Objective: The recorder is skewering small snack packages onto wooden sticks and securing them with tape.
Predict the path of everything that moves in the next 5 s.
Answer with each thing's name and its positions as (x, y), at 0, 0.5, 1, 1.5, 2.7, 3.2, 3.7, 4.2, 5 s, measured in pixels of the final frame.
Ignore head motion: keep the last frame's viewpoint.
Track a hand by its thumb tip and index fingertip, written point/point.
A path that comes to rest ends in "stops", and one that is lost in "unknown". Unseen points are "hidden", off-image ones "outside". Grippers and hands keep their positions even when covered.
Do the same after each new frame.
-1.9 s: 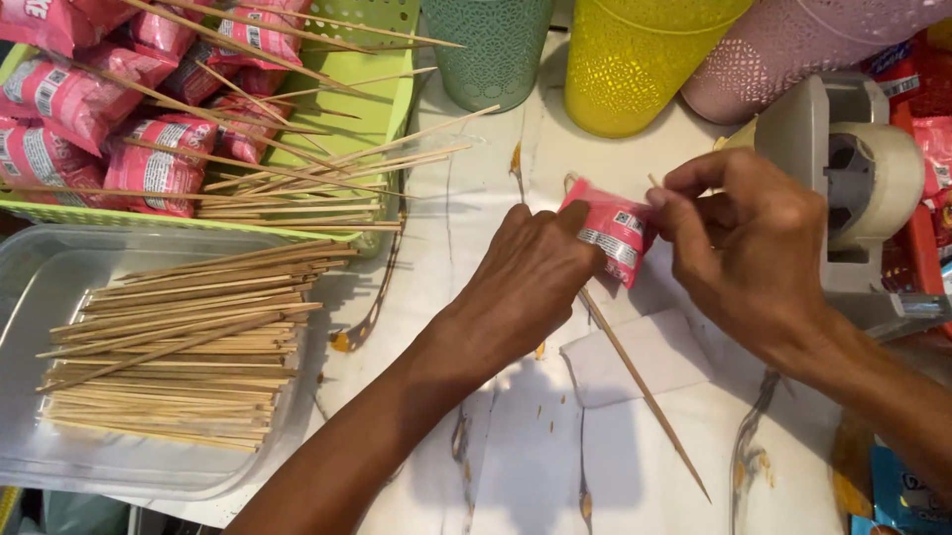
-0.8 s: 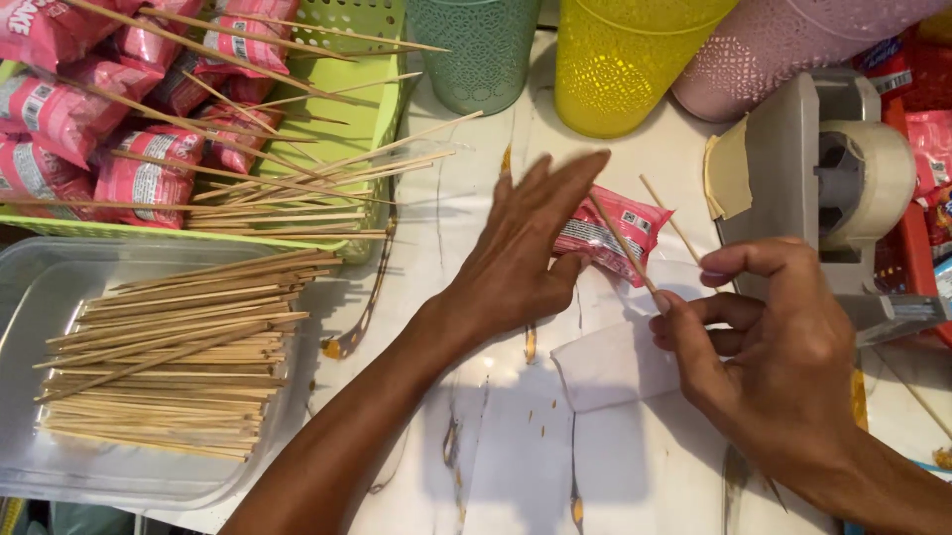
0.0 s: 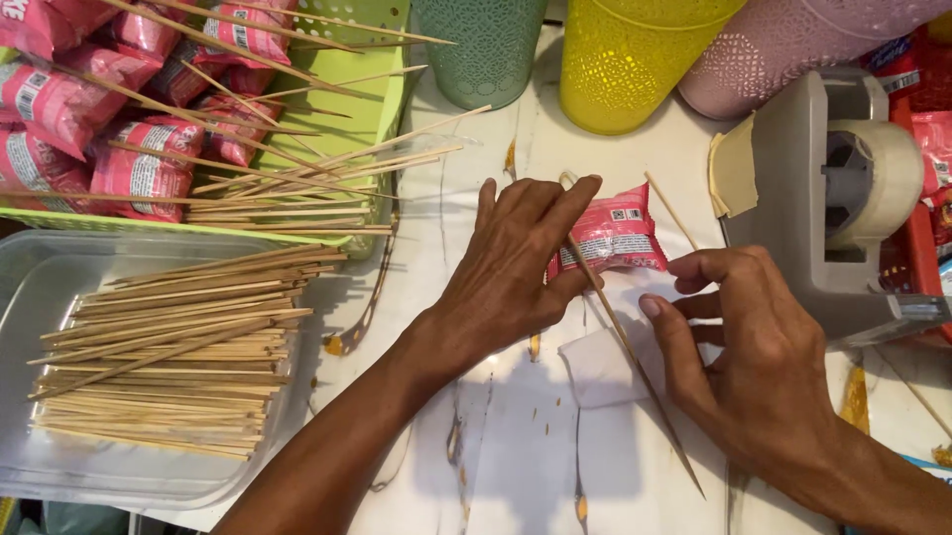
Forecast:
wooden skewer: (635, 364) (641, 344) (637, 328) (629, 326) (627, 334) (633, 342) (640, 350) (643, 346) (641, 333)
left hand: (589, 284)/(591, 182) (589, 265)/(591, 190) (593, 256)/(594, 186) (601, 262)/(605, 204) (594, 211)/(584, 131) (626, 267)/(610, 143) (626, 266)/(609, 147) (630, 268)/(610, 147) (635, 263)/(617, 193)
right hand: (657, 305)/(690, 274) (641, 311)/(674, 274) (634, 308)/(663, 280) (649, 293)/(678, 266) (653, 184)/(655, 173) (646, 192)/(663, 184) (633, 199)/(649, 193) (625, 206)/(642, 201) (618, 214)/(674, 191)

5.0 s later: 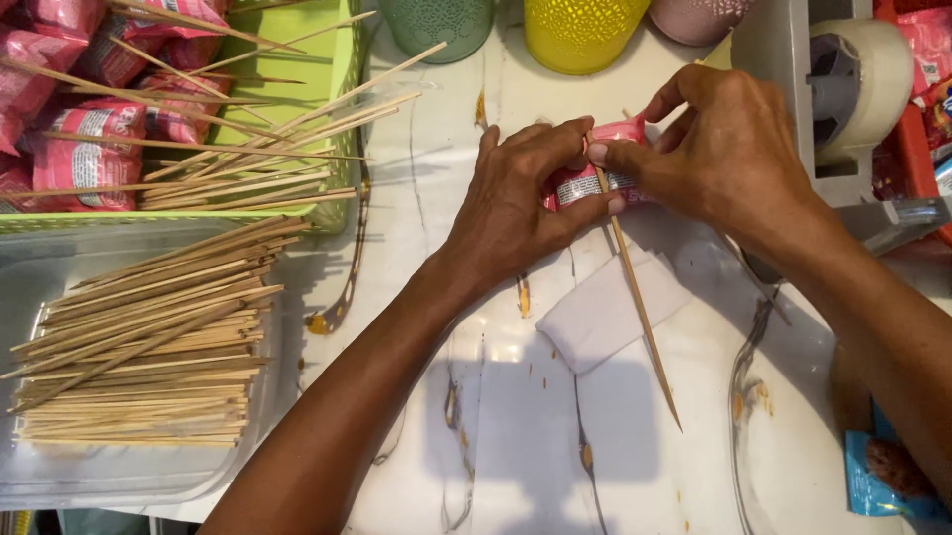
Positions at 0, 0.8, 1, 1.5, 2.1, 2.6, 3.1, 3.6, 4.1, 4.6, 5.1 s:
pink snack packet: (598, 163) (599, 170) (592, 165) (589, 148) outside outside outside outside outside outside outside
wooden skewer: (632, 282) (654, 292) (653, 294) (701, 231) (214, 41) outside outside outside outside outside outside
pink snack packet on a skewer: outside outside outside outside outside outside outside (5, 4) outside outside outside
left hand: (621, 208)/(597, 137) (606, 144)/(570, 118) (600, 142)/(587, 129) (576, 132)/(530, 97) (460, 137)/(536, 158) (594, 337)/(588, 322) (116, 58)/outside (175, 75)/(175, 65) (164, 81)/(161, 71) (187, 98)/(183, 92) (217, 91)/(206, 78)
right hand: (600, 159)/(658, 130) (622, 144)/(654, 114) (640, 146)/(669, 102) (716, 261)/(707, 245) (212, 45)/(235, 36) outside outside outside outside outside outside

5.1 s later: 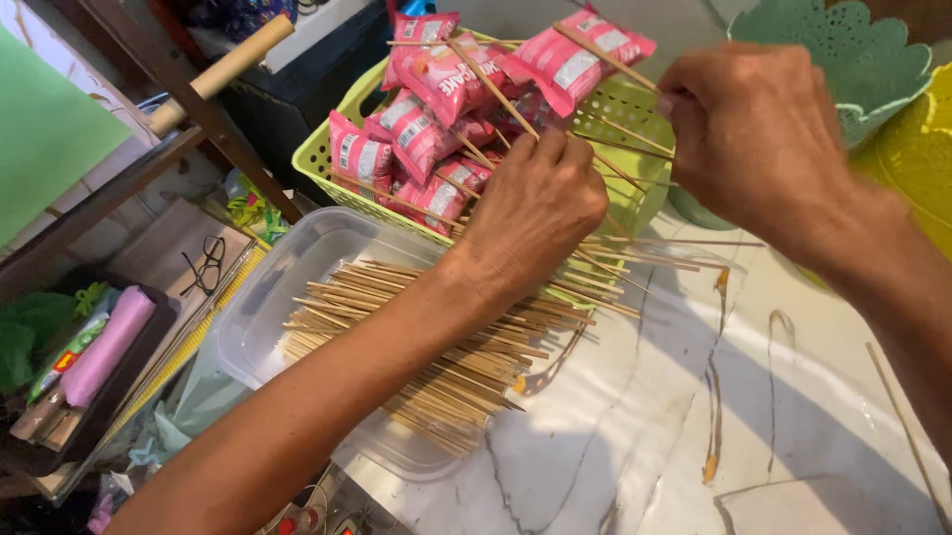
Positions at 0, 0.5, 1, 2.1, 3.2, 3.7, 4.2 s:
pink snack packet: (576, 59) (575, 39) (478, 52) (476, 63) stops
wooden skewer: (654, 86) (663, 65) (550, 91) (563, 127) stops
pink snack packet on a skewer: (451, 74) (442, 72) (412, 84) (389, 77) stops
small white paper sheet: (791, 510) (791, 510) (791, 510) (791, 510) (820, 499) (807, 481) (808, 463)
left hand: (568, 198)/(564, 186) (571, 178)/(559, 167) (552, 180)/(540, 166) (546, 238)/(566, 216) (750, 533)/(790, 517) outside/(777, 525) (737, 504)/(778, 485)
right hand: (671, 99)/(671, 94) (697, 83)/(689, 85) (583, 109)/(567, 95) (602, 95)/(600, 75) outside (812, 415)/(775, 350) outside

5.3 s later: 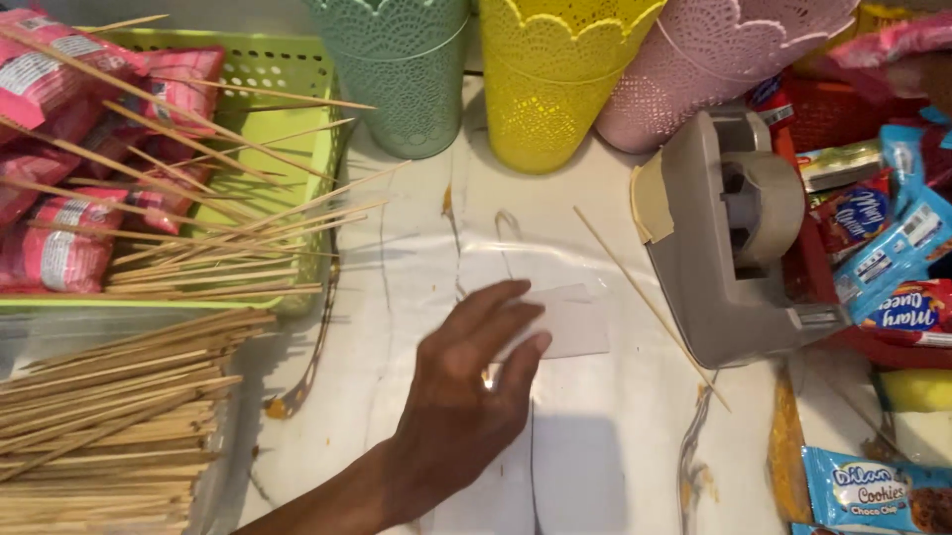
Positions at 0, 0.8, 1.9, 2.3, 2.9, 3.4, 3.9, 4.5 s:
pink snack packet: (892, 45) (513, 270) (511, 256) (523, 269) (534, 305) (501, 263) (520, 257) (531, 251)
wooden skewer: (652, 306) (652, 306) (652, 306) (652, 306) (652, 306) (603, 273) (587, 297) (554, 358)
left hand: (539, 344)/(537, 313) (491, 280)/(490, 256) (494, 287)/(465, 224) (495, 263)/(495, 222) (510, 275)/(465, 208) (482, 278)/(459, 226) (491, 278)/(494, 228) (505, 275)/(520, 235)
right hand: (786, 146)/(783, 141) (630, 284)/(617, 249) (599, 251)/(600, 230) (585, 241)/(579, 197) (555, 282)/(548, 258) (606, 308)/(596, 281) (589, 314)/(575, 279) (594, 337)/(586, 304)

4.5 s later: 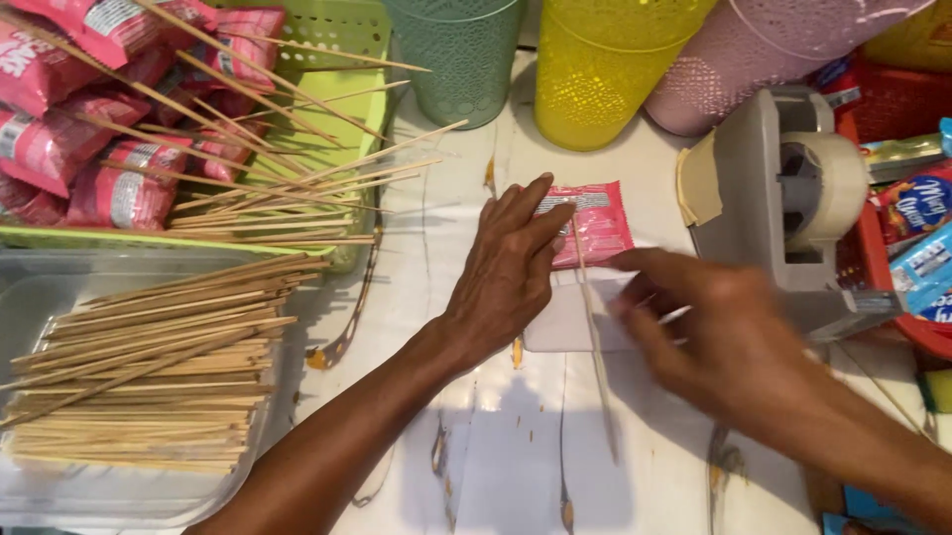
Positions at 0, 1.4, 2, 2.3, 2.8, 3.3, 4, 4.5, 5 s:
strip of clear tape: hidden (871, 294) (877, 313) (873, 319) (875, 307) (800, 312) (596, 207) (575, 206) (577, 211)
left hand: (552, 247)/(569, 208) (553, 249)/(568, 211) (552, 250)/(567, 211) (551, 251)/(565, 210) (550, 248)/(564, 208) (556, 240)/(570, 196) (575, 220)/(572, 195) (556, 215)/(547, 184) (585, 268)/(559, 176)
right hand: (641, 310)/(634, 278) (881, 267)/(871, 281) (915, 290)/(891, 295) (900, 328)/(887, 324) (863, 327)/(882, 328) (728, 312)/(758, 285) (637, 214)/(629, 186) (600, 206)/(595, 199) (597, 210)/(599, 215)

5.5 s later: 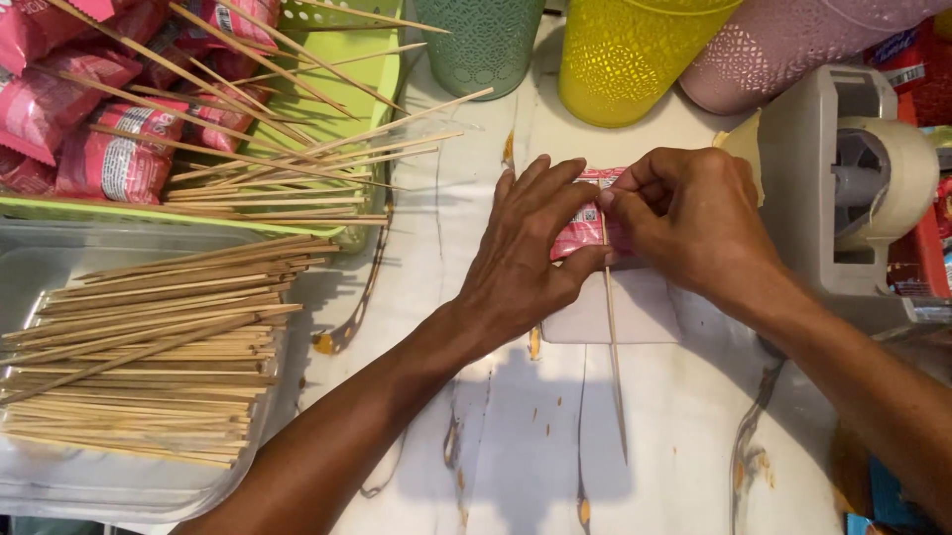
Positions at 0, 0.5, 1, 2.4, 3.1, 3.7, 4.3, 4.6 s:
pink snack packet: (602, 217) (603, 213) (605, 199) outside outside (6, 134) (56, 134) (56, 134)
wooden skewer: (613, 330) (617, 329) (621, 311) (319, 29) (140, 124) (182, 157) (208, 157) (208, 157)
left hand: (603, 256)/(596, 189) (603, 258)/(600, 203) (611, 237)/(572, 165) (313, 158)/(352, 103) (441, 191)/(463, 186) (520, 219)/(495, 195) (535, 244)/(519, 203) (540, 225)/(550, 212)
right hand: (610, 194)/(619, 199) (609, 202)/(677, 179) (621, 187)/(660, 166) (340, 47)/(357, 29) (156, 123)/(174, 118) (188, 164)/(203, 148) (340, 232)/(357, 191) (549, 248)/(557, 172)

